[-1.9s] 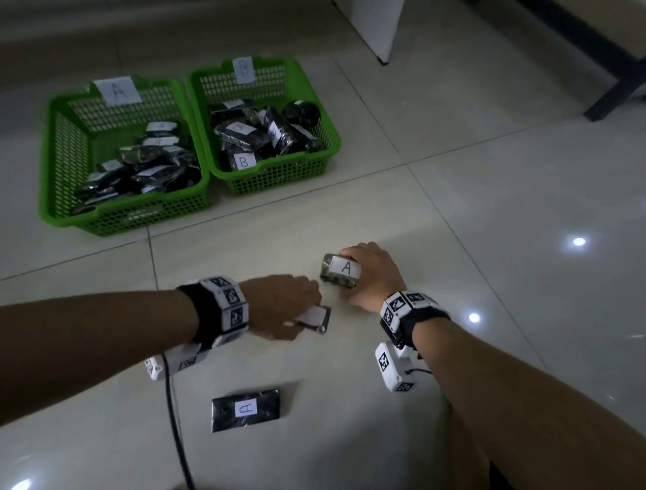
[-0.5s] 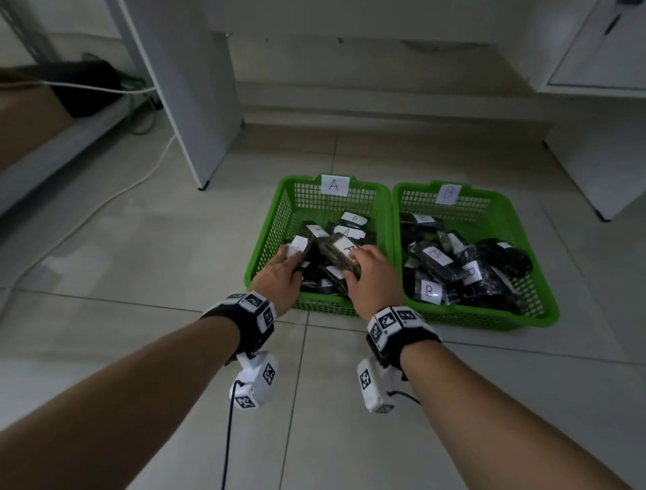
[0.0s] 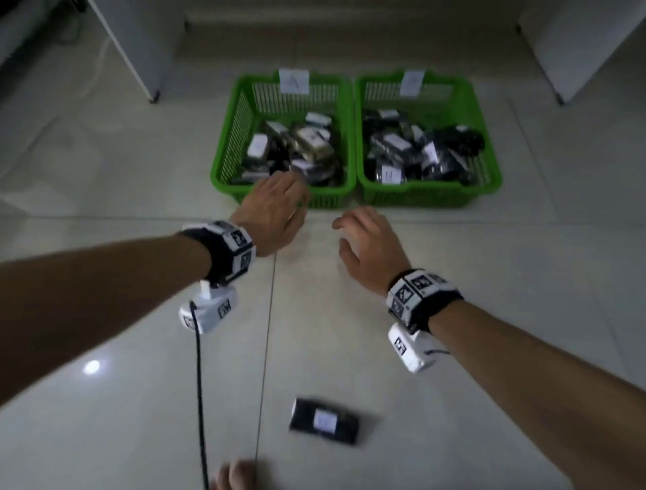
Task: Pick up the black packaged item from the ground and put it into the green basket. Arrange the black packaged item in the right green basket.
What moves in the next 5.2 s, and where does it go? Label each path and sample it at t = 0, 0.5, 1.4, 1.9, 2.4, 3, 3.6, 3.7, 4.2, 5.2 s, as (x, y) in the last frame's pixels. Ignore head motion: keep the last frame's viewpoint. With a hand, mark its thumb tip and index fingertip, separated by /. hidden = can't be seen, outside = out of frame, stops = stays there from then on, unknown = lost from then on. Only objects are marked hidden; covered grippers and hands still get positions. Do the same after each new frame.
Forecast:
flat black packet labelled A: (324, 421) (327, 421) (315, 174) (298, 159) (314, 153) hidden hidden hidden hidden hidden
left hand: (308, 219)/(306, 209) (309, 425)/(323, 390) (268, 157)/(277, 155) (277, 186)/(295, 159) (314, 163)/(306, 150) (366, 154)/(364, 155) (385, 123)/(378, 124) (387, 115)/(379, 117) (381, 101)/(383, 106) (398, 113)/(393, 116)
right hand: (348, 251)/(340, 236) (369, 335)/(369, 338) (316, 192)/(323, 165) (293, 184)/(299, 171) (393, 120)/(396, 114) (408, 145)/(408, 155) (432, 124)/(435, 122) (435, 117)/(435, 115) (439, 103)/(437, 104) (431, 109)/(430, 112)

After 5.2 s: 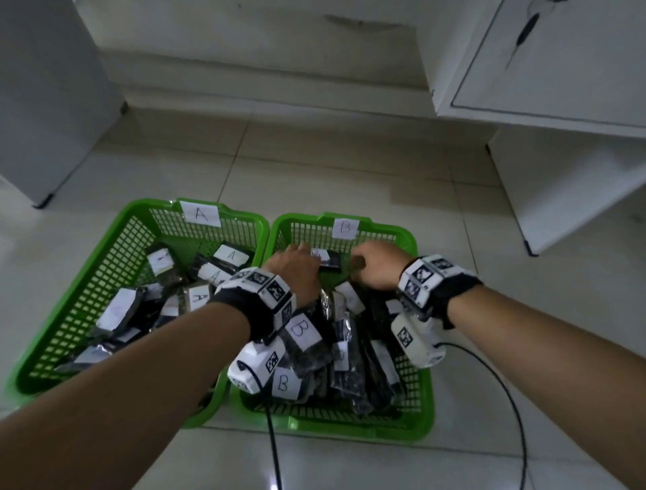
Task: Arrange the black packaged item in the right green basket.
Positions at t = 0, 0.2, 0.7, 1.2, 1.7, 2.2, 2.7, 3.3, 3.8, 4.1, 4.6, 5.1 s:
small packet with red B label: hidden hidden (336, 283) (314, 273) (317, 284) (317, 284) (315, 280) (334, 246) (365, 259) (398, 240) (384, 249) (356, 260)
black packet with small B label: hidden hidden hidden hidden hidden hidden hidden (367, 299) (367, 299) (374, 290) (344, 293) (340, 297)
glossy black packet labelled B: hidden hidden (391, 317) (365, 305) (365, 305) (365, 305) hidden hidden hidden hidden hidden hidden
left hand: (319, 279)/(317, 274) (340, 297)/(335, 291) (333, 279)/(340, 267) (303, 266)/(321, 257) (313, 284)/(313, 265) (312, 284)/(314, 262) (311, 284)/(318, 264) (326, 257)/(323, 235) (352, 242)/(354, 228) (351, 300)/(352, 279) (325, 289)/(335, 274) (324, 282)/(333, 275)
right hand: (361, 277)/(360, 279) (380, 317)/(376, 301) (388, 313)/(373, 286) (373, 281)/(370, 284) (344, 293)/(357, 296) (368, 254)/(362, 253) (348, 279)/(365, 279) (367, 289)/(364, 275) (367, 266)/(359, 226) (392, 253)/(411, 237) (373, 274)/(389, 247) (363, 268)/(367, 263)

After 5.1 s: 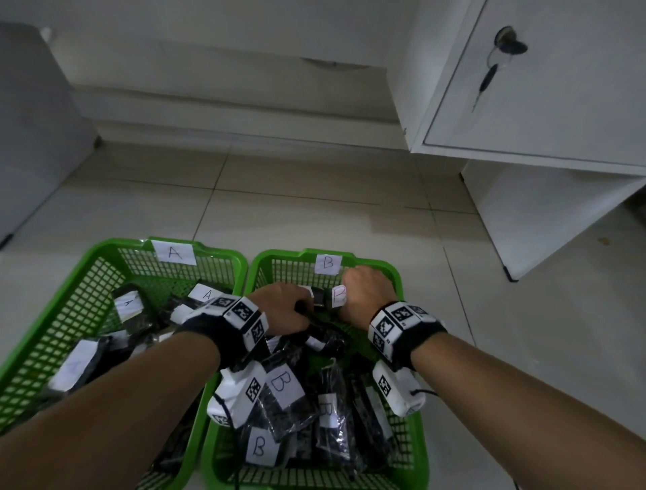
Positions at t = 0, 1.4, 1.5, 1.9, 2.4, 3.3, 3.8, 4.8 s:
black packet with small B label: (321, 340) (282, 339) (283, 338) (294, 301) (294, 306) (280, 324) (286, 319) (295, 321)
left hand: (305, 322)/(314, 313) (276, 332)/(288, 308) (280, 335)/(289, 308) (279, 284)/(281, 265) (278, 294)/(281, 286) (258, 317)/(278, 304) (257, 332)/(283, 323) (293, 367)/(290, 357)
right hand: (346, 304)/(349, 298) (363, 348)/(354, 332) (357, 357)/(350, 338) (343, 330)/(339, 323) (304, 325)/(305, 292) (298, 322)/(300, 309) (298, 338)/(306, 315) (330, 376)/(336, 360)

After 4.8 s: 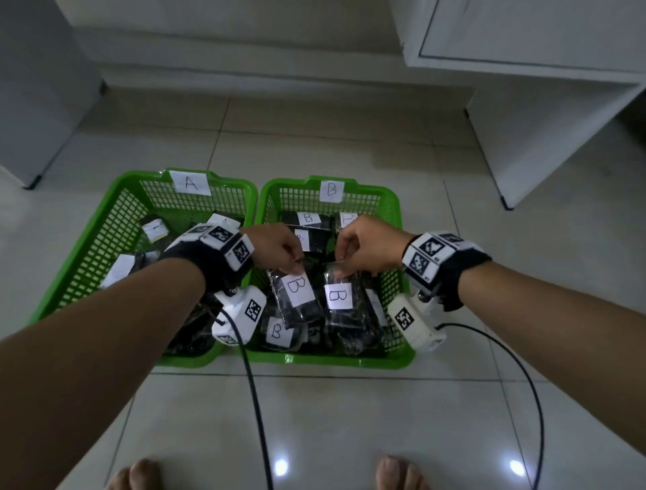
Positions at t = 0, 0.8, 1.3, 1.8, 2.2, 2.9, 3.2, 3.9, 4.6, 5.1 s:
wide black packet labelled B: (297, 295) (305, 204) (305, 214) (314, 219) (316, 219) (316, 214) hidden hidden (304, 214) (304, 214)
glossy black packet labelled B: hidden (352, 255) hidden hidden hidden (369, 226) (361, 208) (350, 212) stops
slim black packet labelled B: hidden (286, 275) (286, 275) (286, 275) (286, 275) (286, 275) (286, 275) (286, 275) (286, 275) (300, 259)
long shiny black packet labelled B: (342, 298) (343, 317) stops
left hand: (304, 270)/(301, 265) (288, 193)/(291, 190) (288, 226)/(295, 219) (296, 228)/(304, 211) (304, 234)/(305, 213) (311, 207)/(310, 201) (345, 196)/(344, 189) (300, 235)/(315, 218) (289, 256)/(296, 248) (296, 276)/(287, 256)
right hand: (335, 275)/(341, 264) (316, 234)/(329, 192) (303, 238)/(321, 204) (334, 243)/(352, 233) (335, 241)/(354, 233) (358, 194)/(356, 202) (352, 192)/(364, 179) (363, 221)/(357, 211) (362, 257)/(356, 252) (344, 262)/(353, 244)

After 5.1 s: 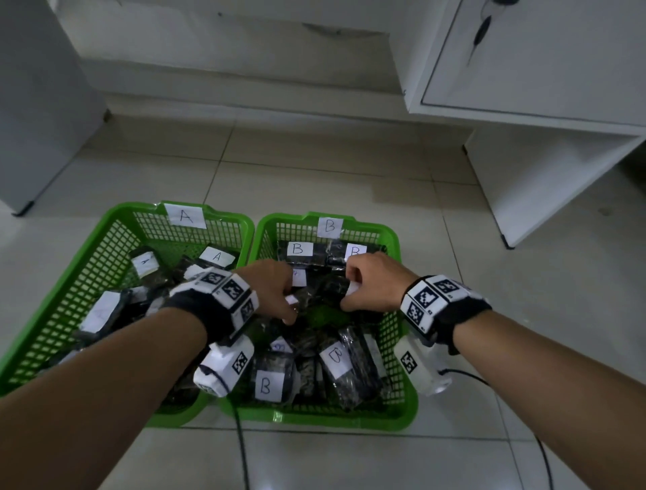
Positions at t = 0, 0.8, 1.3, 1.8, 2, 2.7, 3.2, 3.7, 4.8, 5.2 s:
slim black packet labelled B: (296, 300) (312, 266) (341, 266) (338, 284) (337, 283) (340, 282) (340, 290) hidden hidden hidden
dark wrapped packet labelled B: (361, 361) (361, 361) (361, 361) (361, 361) (361, 361) (361, 361) (356, 353) (333, 286) (339, 275) (344, 279)
rounded black packet with white label: (341, 289) (293, 312) (312, 300) (306, 307) (305, 306) (304, 295) (298, 310) (289, 314) stops
left hand: (291, 319)/(281, 297) (301, 285)/(304, 254) (304, 319)/(306, 287) (290, 321)/(304, 290) (292, 320)/(303, 289) (289, 315)/(297, 283) (293, 320)/(273, 306) (321, 284)/(320, 279) (331, 298)/(335, 260) (315, 295)/(311, 254)
right hand: (342, 307)/(351, 287) (327, 289)/(327, 252) (360, 286)/(361, 272) (359, 290)/(355, 280) (359, 283)/(350, 278) (353, 285)/(360, 279) (330, 331)/(358, 322) (331, 248)/(367, 288) (337, 316)/(347, 258) (350, 311)/(356, 271)

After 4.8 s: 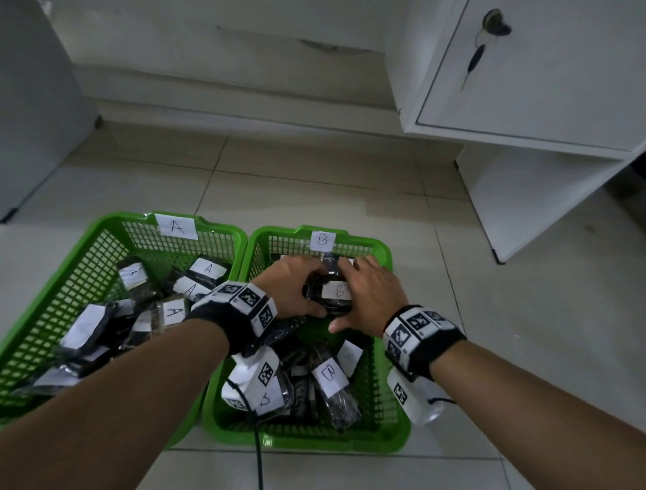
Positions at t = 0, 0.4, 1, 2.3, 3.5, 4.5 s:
dark wrapped packet labelled B: (332, 290) (337, 293) (335, 292) hidden (343, 298) (343, 298)
long shiny black packet labelled B: (333, 384) (333, 384) (333, 384) (331, 298) (277, 317) (290, 325)
rounded black packet with white label: (285, 327) (285, 327) (285, 327) (296, 288) (250, 259) (267, 324)
left hand: (324, 314)/(328, 275) (308, 310)/(304, 267) (303, 303)/(299, 267) (278, 284)/(298, 287) (277, 261)/(260, 260) (306, 309)/(292, 319)
right hand: (330, 332)/(341, 272) (343, 326)/(350, 286) (349, 324)/(350, 284) (322, 280)/(317, 301) (279, 347)/(290, 324) (319, 365)/(318, 362)

